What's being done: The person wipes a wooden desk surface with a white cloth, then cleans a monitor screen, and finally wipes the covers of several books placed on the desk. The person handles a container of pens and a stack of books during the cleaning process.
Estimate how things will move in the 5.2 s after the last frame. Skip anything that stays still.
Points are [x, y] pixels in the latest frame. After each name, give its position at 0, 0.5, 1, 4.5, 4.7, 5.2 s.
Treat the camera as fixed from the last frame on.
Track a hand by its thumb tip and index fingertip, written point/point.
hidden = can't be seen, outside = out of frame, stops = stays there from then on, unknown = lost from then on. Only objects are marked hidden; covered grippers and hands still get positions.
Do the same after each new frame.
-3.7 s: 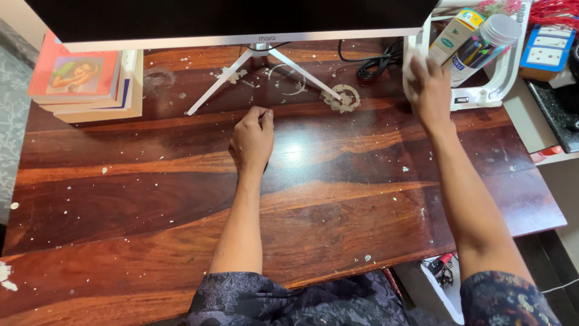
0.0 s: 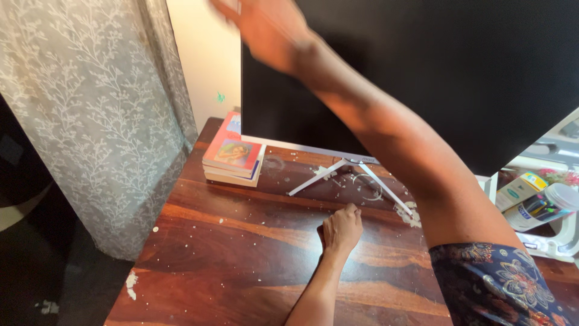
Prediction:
white cloth: hidden hidden [484, 15] [360, 31] [310, 127] [432, 52]

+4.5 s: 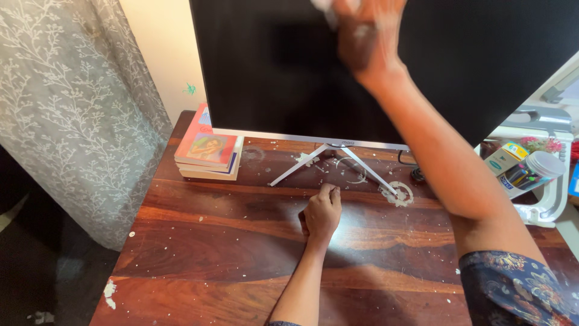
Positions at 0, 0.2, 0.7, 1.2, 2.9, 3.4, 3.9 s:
white cloth: [326, 6] [285, 115] [405, 25] [510, 43] outside hidden hidden
right hand: [344, 35]/[329, 13] [304, 127]/[288, 117] [405, 67]/[399, 40] [491, 67]/[508, 37] outside unknown

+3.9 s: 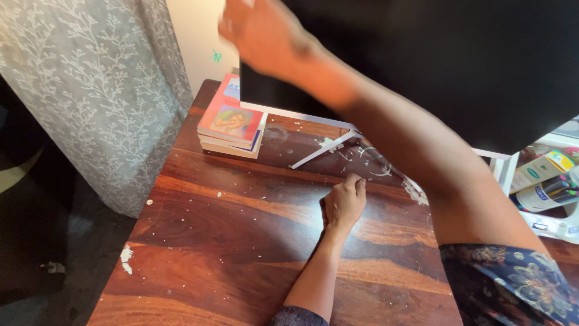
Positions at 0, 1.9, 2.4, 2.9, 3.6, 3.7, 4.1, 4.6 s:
white cloth: hidden hidden hidden hidden [452, 121] [501, 135] [535, 80] outside

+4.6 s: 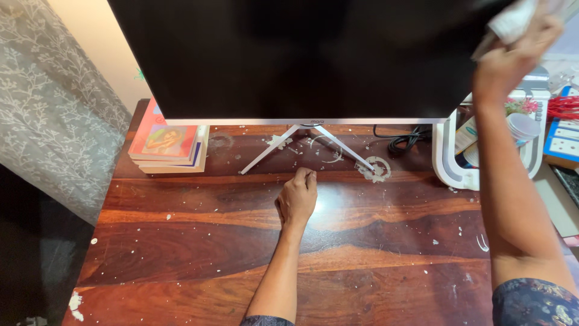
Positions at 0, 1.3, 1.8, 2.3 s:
white cloth: [511, 24] [307, 18] [225, 28] [138, 39]
right hand: [499, 45]/outside [323, 41]/[316, 22] unknown

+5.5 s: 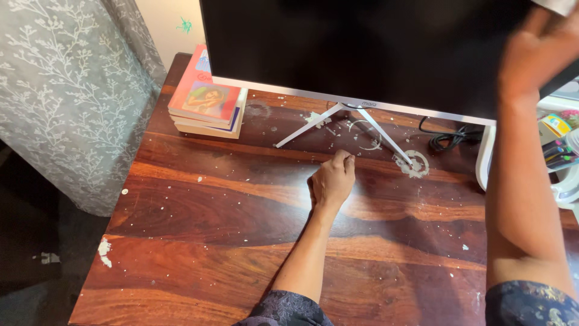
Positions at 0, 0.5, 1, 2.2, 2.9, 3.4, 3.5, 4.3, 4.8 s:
white cloth: [556, 6] [352, 57] hidden [525, 45] [520, 52] [543, 69] [549, 73] [271, 73] [373, 177]
right hand: [534, 8]/[544, 0] [361, 96]/[344, 70] unknown

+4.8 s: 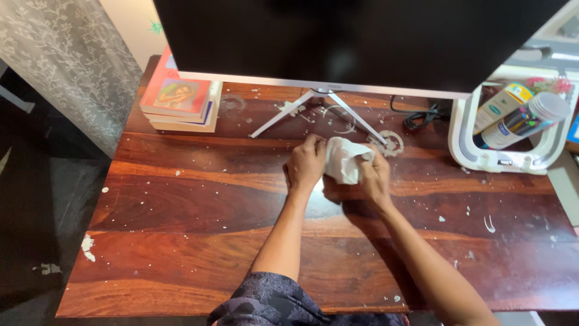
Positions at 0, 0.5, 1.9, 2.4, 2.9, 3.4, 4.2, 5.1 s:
white cloth: [346, 159] [342, 163] [328, 169] [259, 124] [228, 113] [266, 215] [429, 169] [493, 176]
stack of books with pink top cover: [178, 90] [178, 90] [179, 82] [184, 83] [194, 87] [223, 186] [319, 209] [411, 220]
thick white paperback book: [185, 127] [185, 127] [185, 127] [185, 127] [198, 126] [213, 155] [241, 211] [253, 205]
left hand: [322, 140]/[322, 142] [335, 144]/[328, 143] [166, 76]/[142, 74] [175, 80]/[168, 78] [180, 96]/[175, 93] [209, 206]/[196, 193] [310, 224]/[276, 198] [236, 192]/[213, 178]
right hand: [362, 159]/[354, 151] [339, 166]/[349, 143] [341, 169]/[338, 151] [274, 131]/[277, 104] [215, 114]/[223, 101] [264, 222]/[263, 198] [446, 178]/[450, 160] [497, 182]/[516, 167]

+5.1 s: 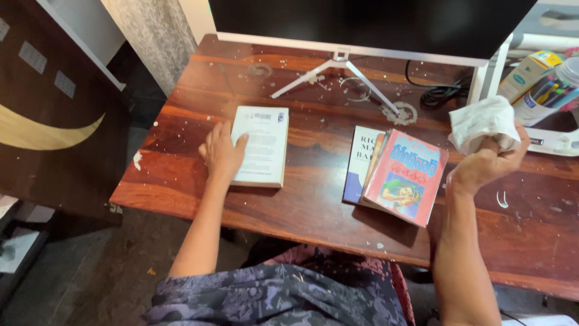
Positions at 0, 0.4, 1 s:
white cloth: [482, 125] [305, 135] [313, 134]
thick white paperback book: [260, 146] [316, 149] [314, 148]
left hand: [249, 136]/[233, 123] [293, 128]/[291, 120] [286, 80]/[310, 95]
right hand: [487, 131]/[505, 114] [330, 144]/[317, 127] [325, 150]/[306, 125]

